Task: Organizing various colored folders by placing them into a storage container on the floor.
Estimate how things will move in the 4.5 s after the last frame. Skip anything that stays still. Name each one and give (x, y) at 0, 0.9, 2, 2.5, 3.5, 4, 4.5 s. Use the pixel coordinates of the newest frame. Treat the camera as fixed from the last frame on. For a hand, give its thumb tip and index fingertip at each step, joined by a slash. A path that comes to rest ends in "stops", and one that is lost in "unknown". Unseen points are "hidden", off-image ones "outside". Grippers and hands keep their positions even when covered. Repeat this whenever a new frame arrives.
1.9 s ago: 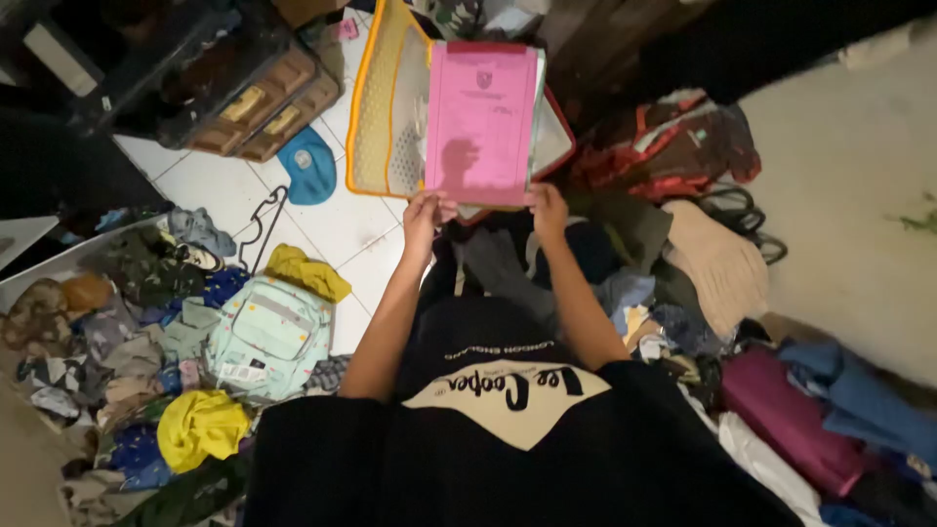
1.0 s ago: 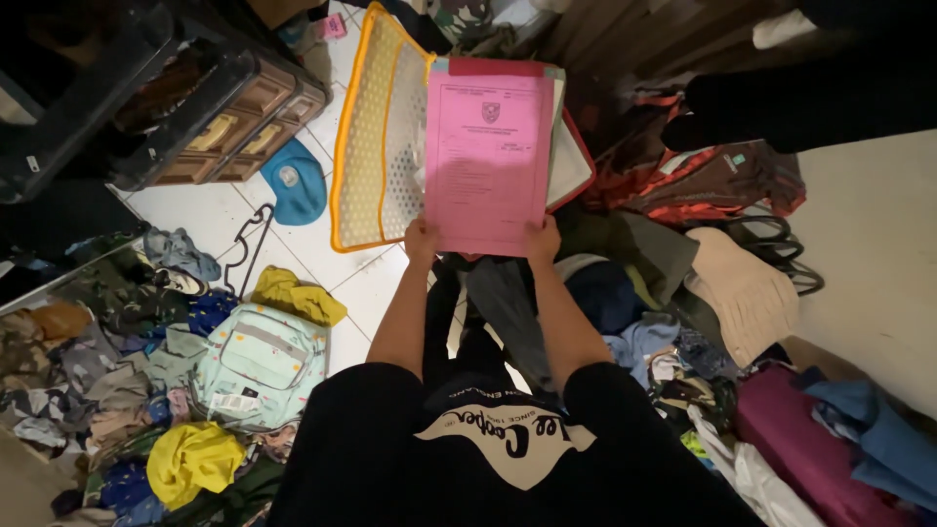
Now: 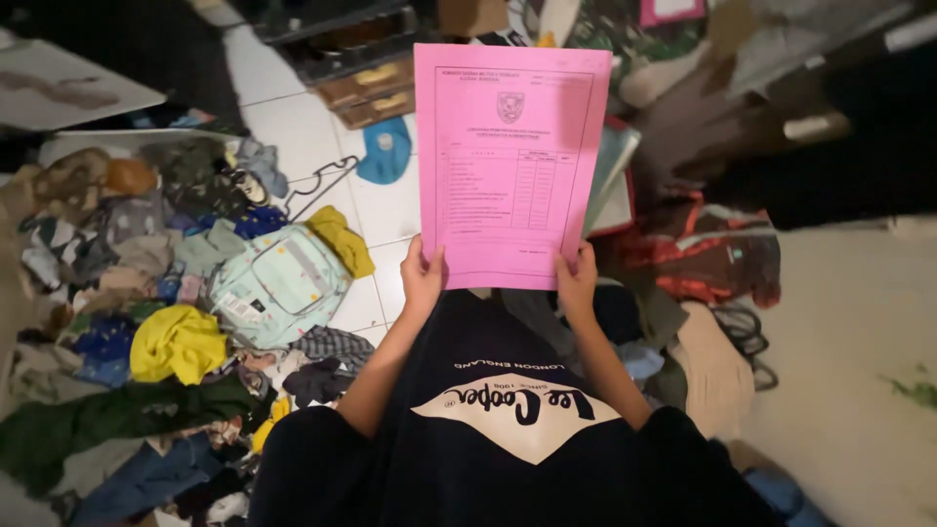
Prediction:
pink printed folder: (505, 168) (313, 72) outside outside outside outside outside
left hand: (442, 246)/(434, 233) (262, 177)/(254, 166) (244, 81)/(224, 64) (223, 36)/(194, 13) outside (233, 14)/outside (240, 5)/outside
right hand: (557, 254)/(568, 241) (409, 168)/(420, 154) (393, 62)/(405, 33) (385, 12)/outside outside outside outside

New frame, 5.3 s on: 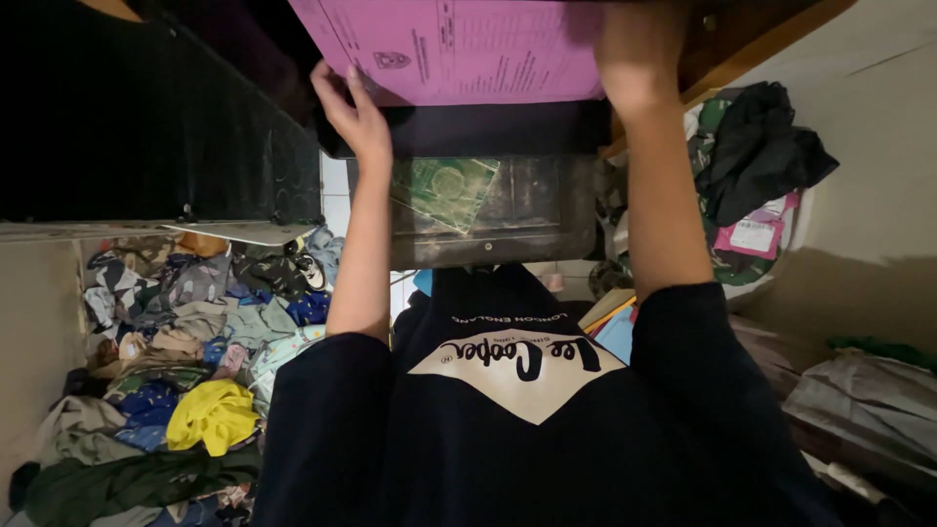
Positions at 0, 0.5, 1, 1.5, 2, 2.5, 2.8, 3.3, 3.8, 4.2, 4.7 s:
pink printed folder: (471, 41) (475, 42) (477, 47) (492, 52) (493, 56) (491, 40) (491, 40) (491, 40) (491, 40) (491, 40) hidden
left hand: (350, 68)/(334, 57) (450, 102)/(399, 88) (448, 82)/(402, 64) (452, 88)/(408, 68) (441, 78)/(403, 54) (455, 111)/(423, 86) (468, 153)/(446, 126) (544, 211)/(562, 215) (673, 289)/(683, 301) (762, 338)/(768, 350) (755, 332)/(761, 344)
right hand: (617, 27)/(614, 26) (606, 11)/(605, 13) (585, 22)/(592, 20) (557, 106)/(583, 73) (555, 91)/(589, 57) (559, 128)/(583, 100) (566, 170)/(588, 143) (650, 262)/(664, 245) (769, 379)/(769, 363) (828, 432)/(821, 415) (844, 414)/(835, 403)

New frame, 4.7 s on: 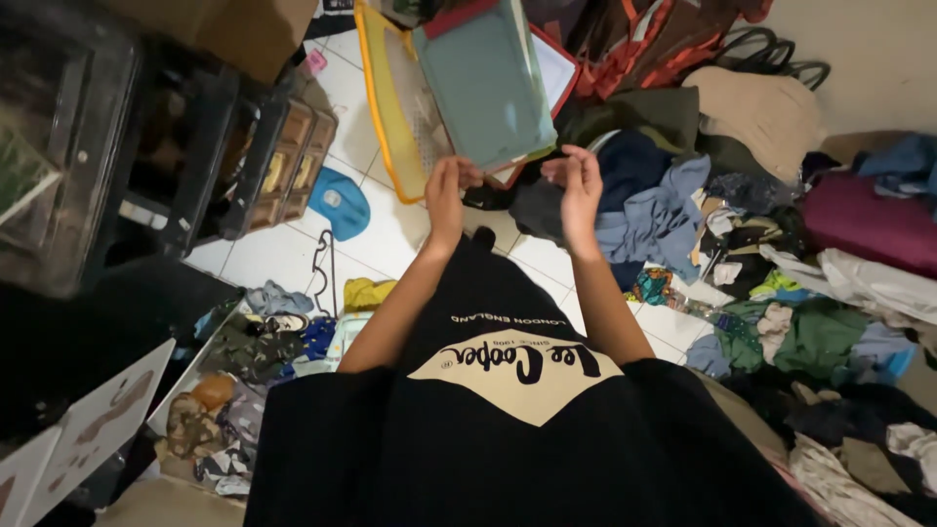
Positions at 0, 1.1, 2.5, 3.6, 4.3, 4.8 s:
light blue folder: (483, 88) (462, 59) (444, 145) (137, 254) outside outside
left hand: (451, 161)/(468, 163) (466, 131)/(427, 120) (422, 182)/(417, 170) (138, 320)/(114, 303) outside outside
right hand: (575, 154)/(566, 146) (510, 136)/(524, 112) (550, 159)/(544, 144) (264, 152)/(254, 123) (104, 60)/outside outside

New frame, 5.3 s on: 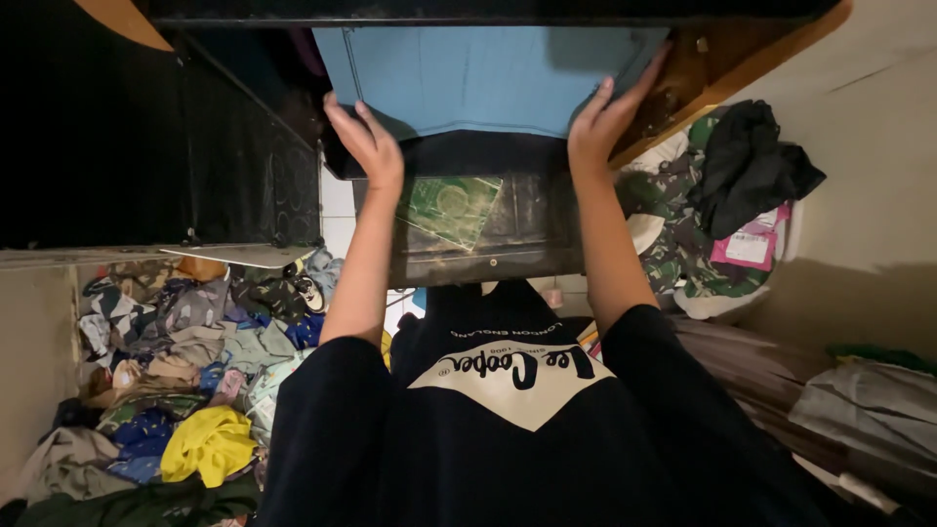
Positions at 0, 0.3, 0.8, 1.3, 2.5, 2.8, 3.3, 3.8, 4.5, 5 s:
light blue folder: (483, 76) (480, 79) (470, 81) (485, 140) (492, 85) (494, 71) (494, 71) (494, 71) (494, 71) hidden
left hand: (358, 101)/(335, 87) (359, 89)/(331, 74) (373, 80)/(321, 60) (383, 113)/(343, 96) (402, 99)/(388, 81) (409, 102)/(378, 72) (448, 179)/(445, 158) (524, 233)/(537, 235) (690, 377)/(694, 384) (730, 449)/(734, 458)
right hand: (610, 79)/(657, 51) (601, 65)/(648, 40) (581, 60)/(626, 36) (566, 99)/(587, 74) (555, 101)/(574, 78) (550, 113)/(583, 86) (536, 186)/(555, 156) (620, 269)/(641, 253) (762, 475)/(778, 470) outside

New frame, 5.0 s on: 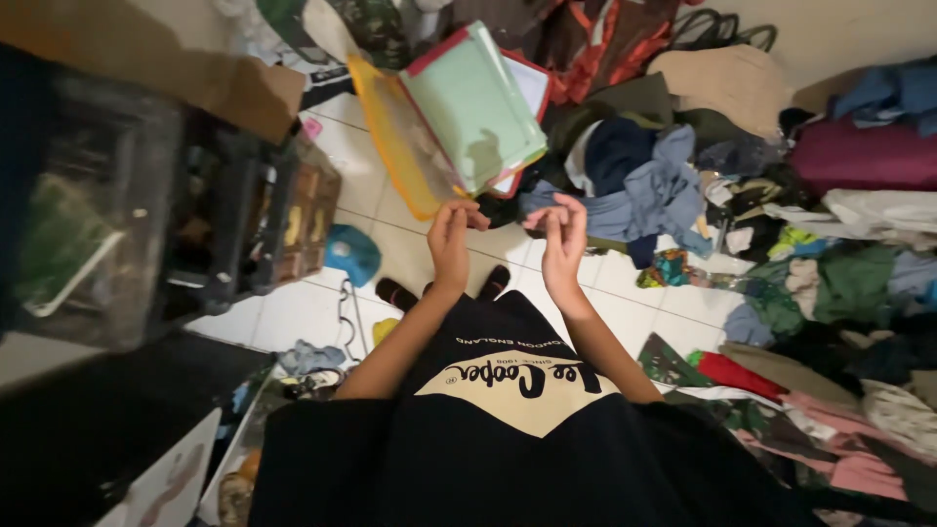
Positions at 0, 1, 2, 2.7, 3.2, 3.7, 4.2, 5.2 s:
green folder with papers: (474, 111) (422, 145) (430, 144) (423, 143) (431, 145) (470, 190) (476, 169) (307, 213)
left hand: (461, 208)/(474, 206) (394, 164)/(390, 158) (393, 160)/(358, 169) (404, 162)/(408, 162) (400, 160)/(405, 157) (373, 171)/(379, 170) (316, 179)/(356, 177) (177, 357)/(163, 350)
right hand: (553, 211)/(558, 194) (458, 159)/(461, 151) (455, 162)/(476, 157) (491, 146)/(484, 158) (465, 163)/(474, 154) (505, 188)/(511, 180) (536, 161)/(540, 145) (300, 198)/(291, 169)

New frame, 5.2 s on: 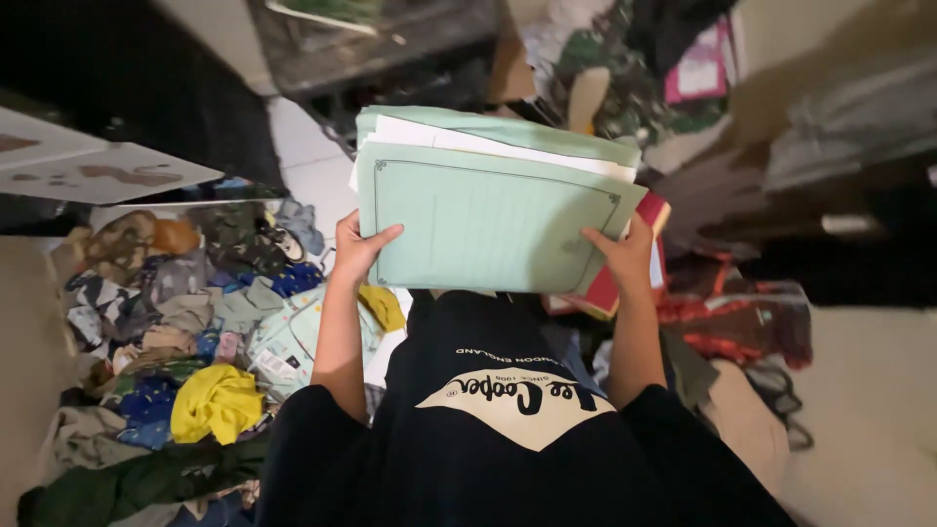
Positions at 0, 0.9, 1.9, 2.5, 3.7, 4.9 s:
green folder with papers: (495, 212) (378, 143) (319, 27) outside outside outside
left hand: (400, 226)/(395, 211) (269, 180)/(251, 164) (207, 73)/(156, 58) (178, 8)/(126, 4) outside (289, 9)/outside
right hand: (585, 230)/(601, 210) (484, 153)/(510, 129) (447, 43)/(480, 28) outside outside (352, 33)/outside

